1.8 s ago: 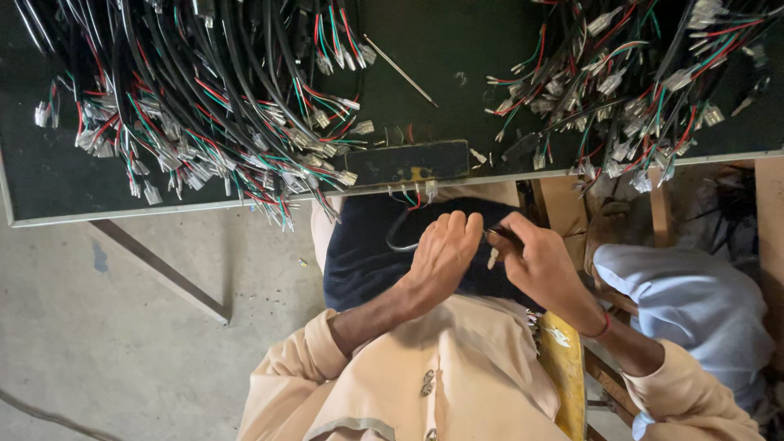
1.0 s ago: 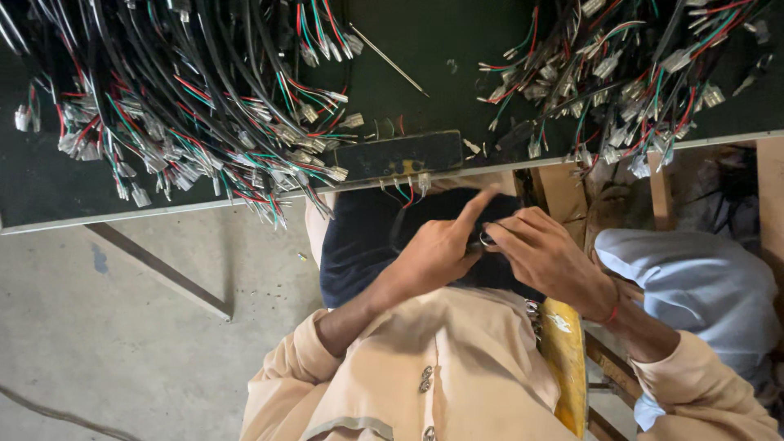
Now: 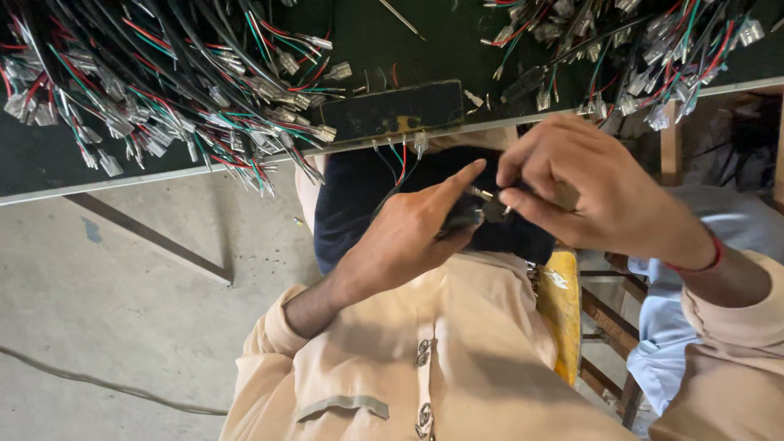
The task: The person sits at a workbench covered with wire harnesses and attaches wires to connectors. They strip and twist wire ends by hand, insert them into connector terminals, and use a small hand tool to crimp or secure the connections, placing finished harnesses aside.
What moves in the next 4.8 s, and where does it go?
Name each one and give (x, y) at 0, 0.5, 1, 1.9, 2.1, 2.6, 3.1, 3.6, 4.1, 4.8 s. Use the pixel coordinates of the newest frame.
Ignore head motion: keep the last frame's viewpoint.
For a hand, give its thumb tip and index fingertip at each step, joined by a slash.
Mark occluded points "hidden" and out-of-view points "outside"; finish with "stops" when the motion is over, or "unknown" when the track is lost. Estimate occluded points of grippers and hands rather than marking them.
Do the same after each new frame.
black ignition switch with wire harness: (458, 220) (466, 229) (425, 220) (436, 210) (441, 212) (445, 196) (447, 202) (472, 216) (464, 214) (459, 196)
pair of black-headed keys: (495, 207) (507, 225) (479, 201) (491, 231) (495, 213) (486, 202) (488, 209) (504, 221) (496, 218) (516, 198)
left hand: (472, 234)/(481, 153) (468, 249)/(483, 197) (448, 223)/(459, 187) (458, 214)/(457, 193) (458, 221)/(461, 200) (456, 197)/(447, 181) (469, 210)/(461, 198) (477, 220)/(480, 202) (472, 217)/(471, 211) (467, 197)/(470, 181)
right hand: (502, 204)/(540, 189) (538, 232)/(541, 210) (459, 210)/(474, 195) (466, 205)/(486, 196) (462, 194)/(475, 181) (465, 185)/(473, 177) (465, 201)/(470, 185) (487, 221)/(499, 215) (478, 223)/(490, 215) (484, 194)/(492, 177)

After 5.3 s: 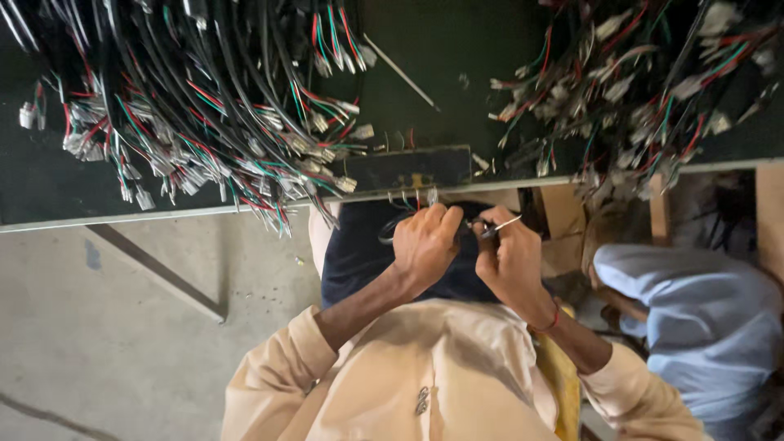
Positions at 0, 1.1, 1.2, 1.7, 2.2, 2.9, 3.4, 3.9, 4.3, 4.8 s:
black ignition switch with wire harness: (458, 229) (456, 231) (460, 235) (460, 239) (443, 230) (441, 237) (440, 236) (439, 236) (428, 235) (438, 243)
pair of black-headed keys: (488, 229) (479, 235) (485, 244) (496, 241) (558, 197) (529, 215) (528, 216) (526, 215) (516, 227) (481, 245)
left hand: (453, 230)/(455, 218) (462, 235)/(459, 227) (471, 241)/(470, 231) (460, 241)/(463, 231) (455, 239)/(465, 230) (452, 244)/(462, 235) (453, 245)/(463, 235) (453, 241)/(463, 233) (445, 236)/(454, 228) (451, 247)/(463, 211)
right hand: (480, 227)/(482, 220) (488, 240)/(471, 225) (496, 238)/(478, 222) (506, 241)/(482, 220) (548, 208)/(542, 189) (516, 223)/(510, 206) (517, 225)/(507, 209) (515, 228)/(510, 205) (517, 235)/(496, 221) (486, 250)/(476, 235)

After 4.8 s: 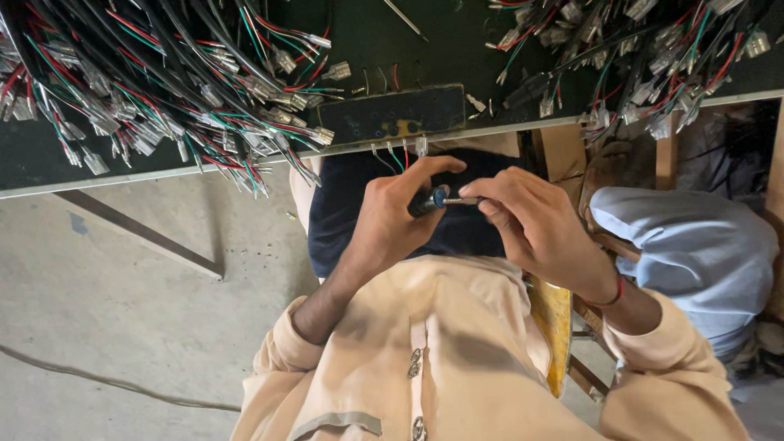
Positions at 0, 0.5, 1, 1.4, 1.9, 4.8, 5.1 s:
black ignition switch with wire harness: (429, 200) (402, 193) (372, 207) (370, 207) (435, 232) hidden hidden
pair of black-headed keys: (475, 201) (466, 209) (474, 200) (476, 203) (482, 222) hidden hidden
left hand: (442, 204)/(456, 163) (452, 207)/(477, 165) (438, 222)/(449, 195) (440, 219)/(449, 196) (449, 247)/(451, 215) (392, 163)/(391, 137) (402, 147)/(411, 103)
right hand: (481, 206)/(470, 190) (482, 220)/(451, 180) (482, 208)/(467, 164) (493, 209)/(472, 163) (479, 236)/(460, 194) outside (507, 161)/(489, 129)

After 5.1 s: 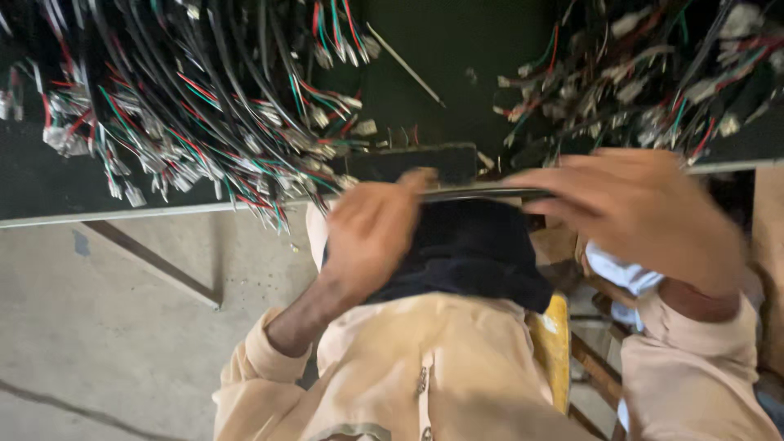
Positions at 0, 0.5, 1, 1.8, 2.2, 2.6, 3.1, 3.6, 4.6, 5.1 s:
black ignition switch with wire harness: (472, 192) (465, 264) (435, 244) (425, 247) (405, 247) (417, 251) (409, 262) (422, 265) (427, 259) (425, 258)
left hand: (423, 198)/(434, 162) (456, 274)/(461, 252) (438, 242)/(449, 252) (419, 234)/(430, 239) (397, 232)/(404, 231) (413, 230)/(405, 210) (396, 225)/(405, 220) (413, 221)/(417, 217) (424, 203)/(425, 207) (422, 201)/(422, 203)
right hand: (518, 217)/(503, 189) (497, 268)/(485, 244) (472, 225)/(481, 198) (445, 223)/(432, 218) (467, 213)/(439, 209) (443, 218)/(430, 218) (435, 200)/(424, 212) (440, 201)/(427, 215) (445, 209)/(433, 217) (440, 199)/(436, 211)

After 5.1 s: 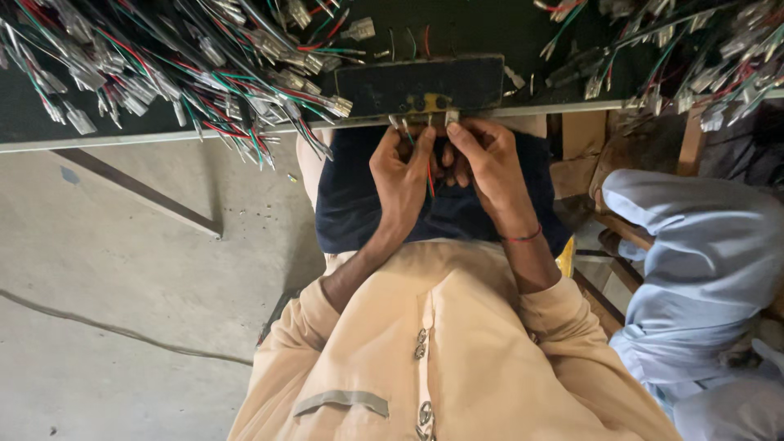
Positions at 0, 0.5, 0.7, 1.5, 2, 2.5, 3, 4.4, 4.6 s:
left hand: (430, 131)/(430, 133) (431, 131)/(430, 133) (430, 131)/(429, 134) (408, 139)/(419, 141) (412, 145)/(417, 136) (419, 141)/(412, 145) (413, 138)/(408, 138) stops
right hand: (452, 127)/(446, 143) (450, 134)/(442, 145) (450, 142)/(443, 152) (434, 131)/(429, 134) (437, 130)/(432, 136) (435, 130)/(430, 136) (434, 132)/(429, 136) (430, 131)/(424, 136) (431, 132)/(424, 131)

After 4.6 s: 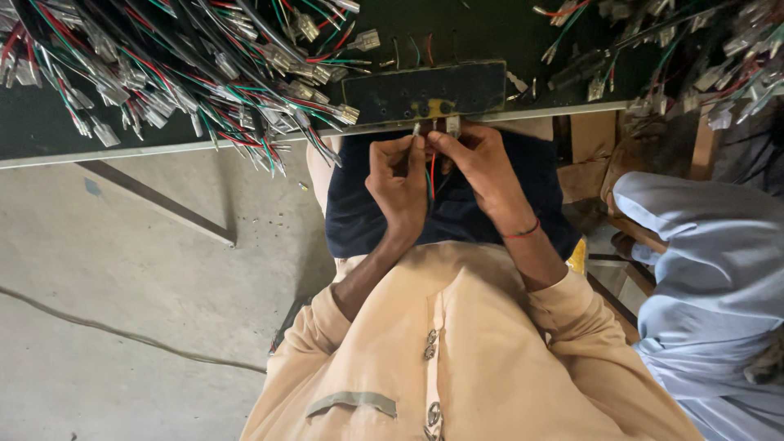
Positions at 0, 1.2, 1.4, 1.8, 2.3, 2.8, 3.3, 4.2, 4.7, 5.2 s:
black ignition switch with wire harness: (432, 200) (437, 204) (433, 204) (437, 203) (431, 202) (427, 200) (434, 203) (435, 203) (429, 201) (438, 167)
left hand: (420, 140)/(409, 143) (429, 142)/(417, 142) (427, 140)/(415, 141) (420, 143)/(404, 144) (423, 137)/(411, 137) (400, 139)/(394, 140) (401, 144)/(400, 146) (403, 140)/(406, 140) (401, 135)/(402, 135) (397, 138)/(390, 136)
right hand: (437, 137)/(430, 136) (432, 129)/(427, 133) (433, 131)/(427, 133) (428, 136)/(425, 132) (432, 132)/(426, 132) (430, 137)/(427, 132) (427, 137)/(425, 130) (428, 138)/(425, 132) (451, 133)/(436, 154) (476, 179)/(470, 158)

